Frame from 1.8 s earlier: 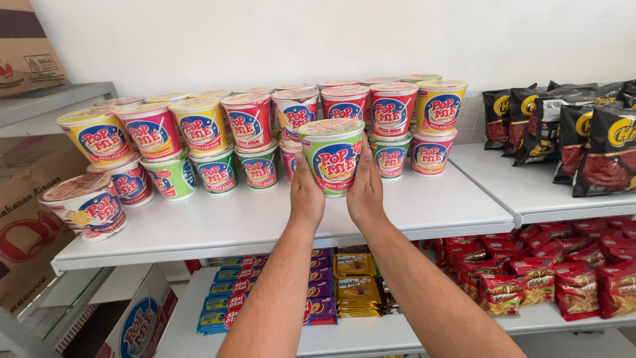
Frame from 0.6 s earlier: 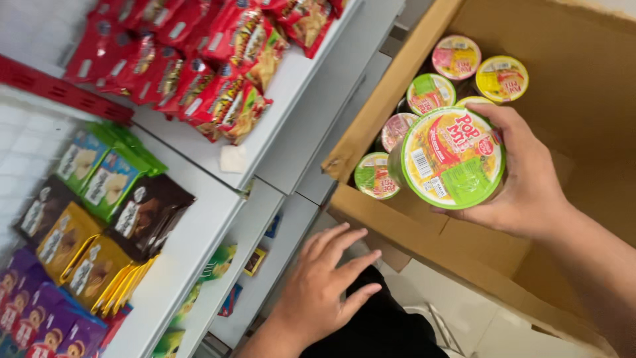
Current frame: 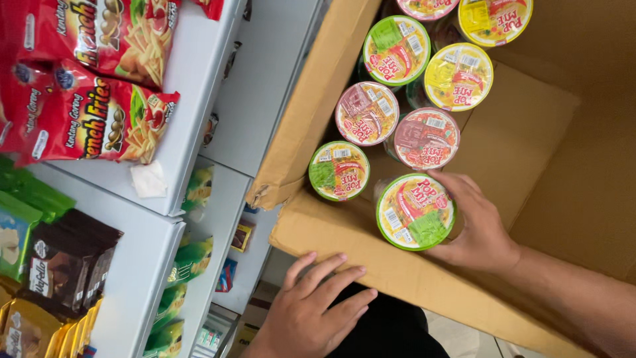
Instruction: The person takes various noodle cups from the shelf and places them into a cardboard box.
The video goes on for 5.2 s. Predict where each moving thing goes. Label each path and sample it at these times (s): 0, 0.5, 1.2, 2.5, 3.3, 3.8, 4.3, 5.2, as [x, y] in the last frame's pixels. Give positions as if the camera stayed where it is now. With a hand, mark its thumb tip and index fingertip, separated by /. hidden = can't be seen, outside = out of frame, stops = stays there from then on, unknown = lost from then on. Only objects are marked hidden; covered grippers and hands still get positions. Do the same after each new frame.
green Pop Mie noodle cup: [416, 212] [395, 201] [386, 190] [381, 181] stops
left hand: [365, 303]/[372, 295] [365, 299]/[375, 294] [367, 296]/[371, 295] outside unknown
right hand: [413, 244]/[430, 174] [392, 224]/[403, 176] [382, 207]/[396, 170] [383, 199]/[399, 192] unknown

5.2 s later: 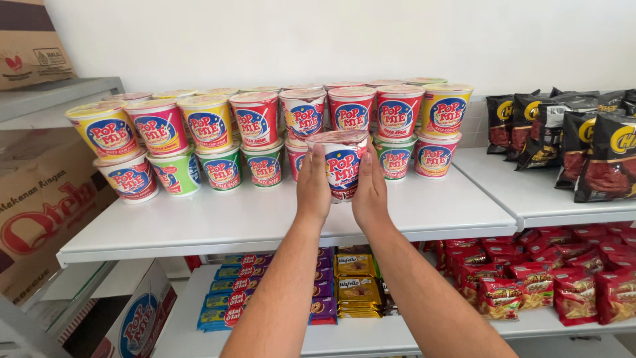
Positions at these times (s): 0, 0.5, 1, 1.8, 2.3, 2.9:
white and dark red Pop Mie noodle cup: [339, 165] [334, 165] [372, 193] outside outside outside
left hand: [325, 135]/[331, 142] [314, 138]/[328, 139] [354, 174]/[355, 160] outside outside outside
right hand: [367, 154]/[363, 136] [365, 156]/[363, 136] [385, 191]/[406, 148] outside outside outside

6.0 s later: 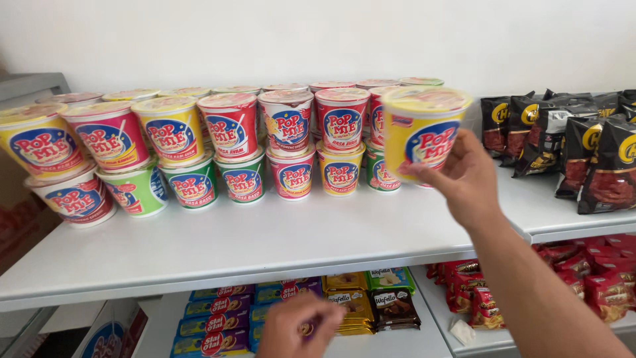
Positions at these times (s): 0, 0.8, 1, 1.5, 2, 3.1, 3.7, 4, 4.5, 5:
yellow Pop Mie noodle cup: [423, 133] [311, 166] [309, 165] [345, 184] [612, 286] outside outside outside outside outside
right hand: [409, 167]/[433, 134] [340, 151]/[327, 134] [344, 153]/[329, 138] [344, 190]/[364, 150] [598, 324]/outside outside outside outside outside outside

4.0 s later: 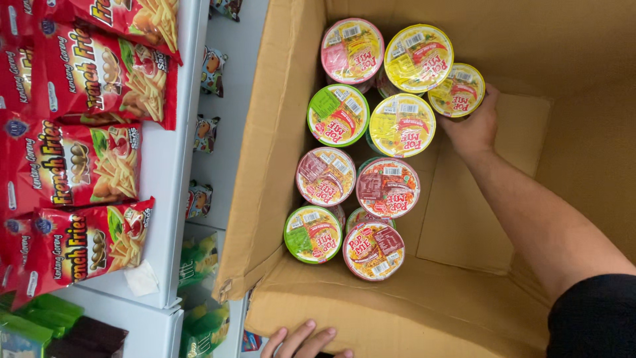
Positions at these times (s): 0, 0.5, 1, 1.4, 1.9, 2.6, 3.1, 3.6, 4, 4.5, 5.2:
left hand: [352, 348]/[334, 331] [350, 344]/[339, 333] outside unknown
right hand: [434, 112]/[476, 86] [434, 113]/[470, 83] [491, 76]/[543, 25] unknown

